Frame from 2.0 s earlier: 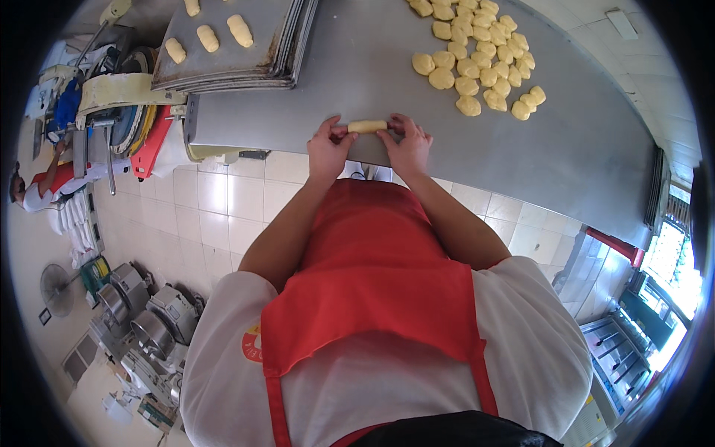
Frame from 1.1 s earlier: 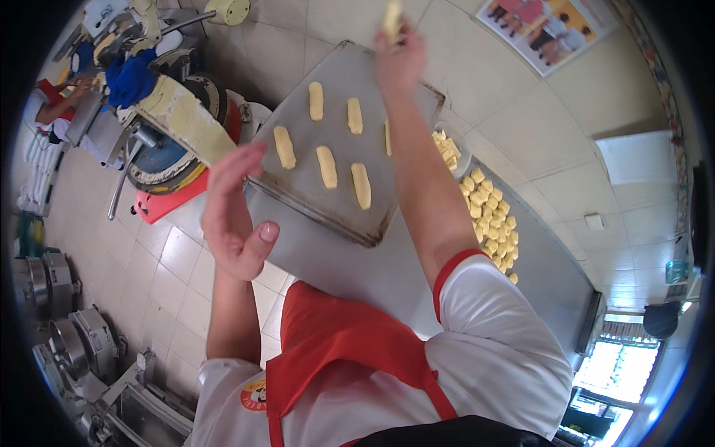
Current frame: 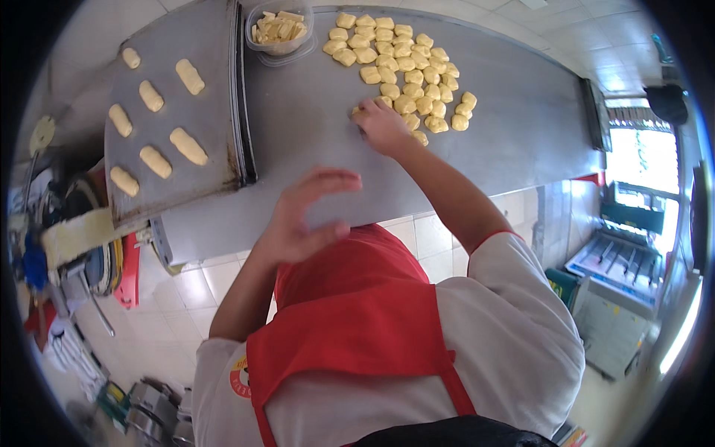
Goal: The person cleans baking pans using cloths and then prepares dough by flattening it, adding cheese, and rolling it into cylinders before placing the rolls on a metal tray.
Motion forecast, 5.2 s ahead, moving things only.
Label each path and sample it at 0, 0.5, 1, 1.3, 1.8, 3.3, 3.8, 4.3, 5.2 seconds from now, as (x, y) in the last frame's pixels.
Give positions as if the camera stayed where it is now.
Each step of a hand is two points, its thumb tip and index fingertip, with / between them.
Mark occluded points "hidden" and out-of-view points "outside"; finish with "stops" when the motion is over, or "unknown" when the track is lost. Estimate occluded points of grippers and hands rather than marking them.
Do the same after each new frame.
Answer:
yellow dough piece: (359, 113) (370, 151) (583, 21) (318, 162) (324, 172) (328, 165) (324, 179) (328, 188) (334, 184)
left hand: (345, 229)/(351, 184) (351, 134)/(354, 146) (290, 182)/(300, 176) (316, 204)/(318, 188) (328, 228)/(323, 197) (310, 93)/(302, 82) (310, 149)/(308, 142) (325, 153)/(319, 141) (338, 172)/(328, 149)
right hand: (368, 131)/(361, 118) (385, 147)/(373, 139) (526, 111)/(549, 88) (337, 229)/(328, 211) (353, 221)/(340, 191) (329, 87)/(323, 82) (320, 143)/(320, 126) (328, 150)/(322, 134) (343, 167)/(334, 149)

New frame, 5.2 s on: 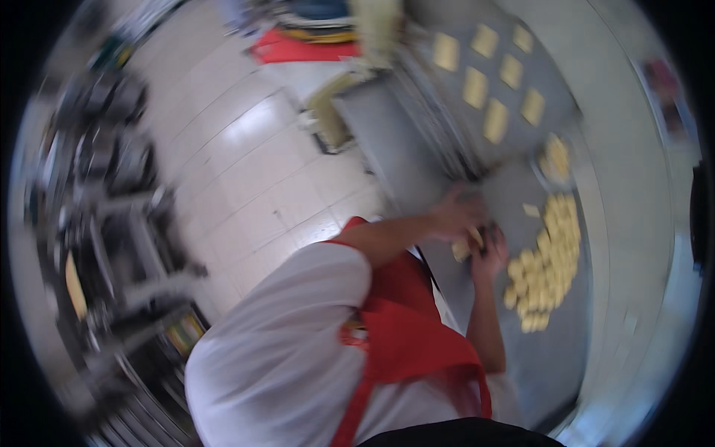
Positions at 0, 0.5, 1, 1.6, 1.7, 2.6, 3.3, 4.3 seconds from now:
yellow dough piece: (467, 242) (461, 241) (458, 239) (457, 242) (448, 247) (449, 250) (487, 219) hidden
left hand: (467, 240)/(481, 224) (448, 235)/(464, 224) (444, 237)/(461, 224) (443, 239)/(460, 227) (440, 240)/(456, 229) (433, 246)/(448, 228) (475, 222)/(505, 193) (466, 110)/(485, 91)
right hand: (469, 242)/(481, 228) (457, 245)/(467, 231) (448, 247)/(462, 235) (441, 246)/(464, 229) (438, 251)/(460, 232) (442, 258)/(464, 250) (481, 234)/(500, 213) (550, 184)/(564, 175)

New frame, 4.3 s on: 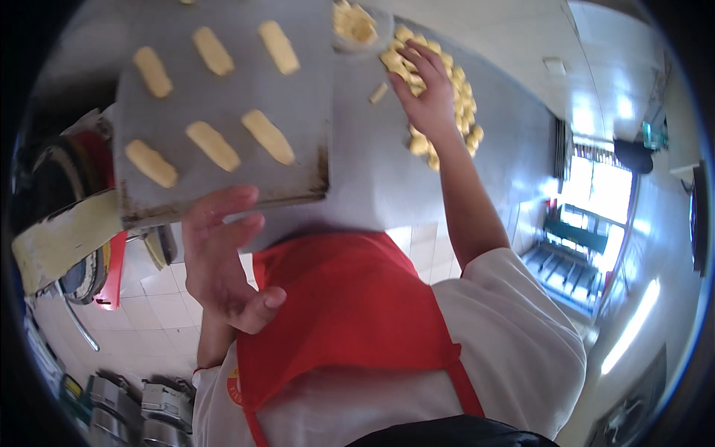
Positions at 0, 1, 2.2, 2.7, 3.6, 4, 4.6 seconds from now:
yellow dough piece: (419, 145) (407, 187) (375, 180) (370, 184) (367, 187) (367, 185) (367, 191)
left hand: (285, 289)/(255, 214) (417, 167)/(406, 183) (378, 124)/(376, 113) (370, 161)/(367, 146) (359, 185)/(362, 162) (361, 184)/(364, 162) (362, 192)/(363, 169)
right hand: (391, 81)/(398, 55) (437, 165)/(421, 173) (405, 202)/(404, 175) (388, 161)/(387, 143) (371, 186)/(374, 170) (367, 190)/(371, 171) (369, 198)/(374, 177)

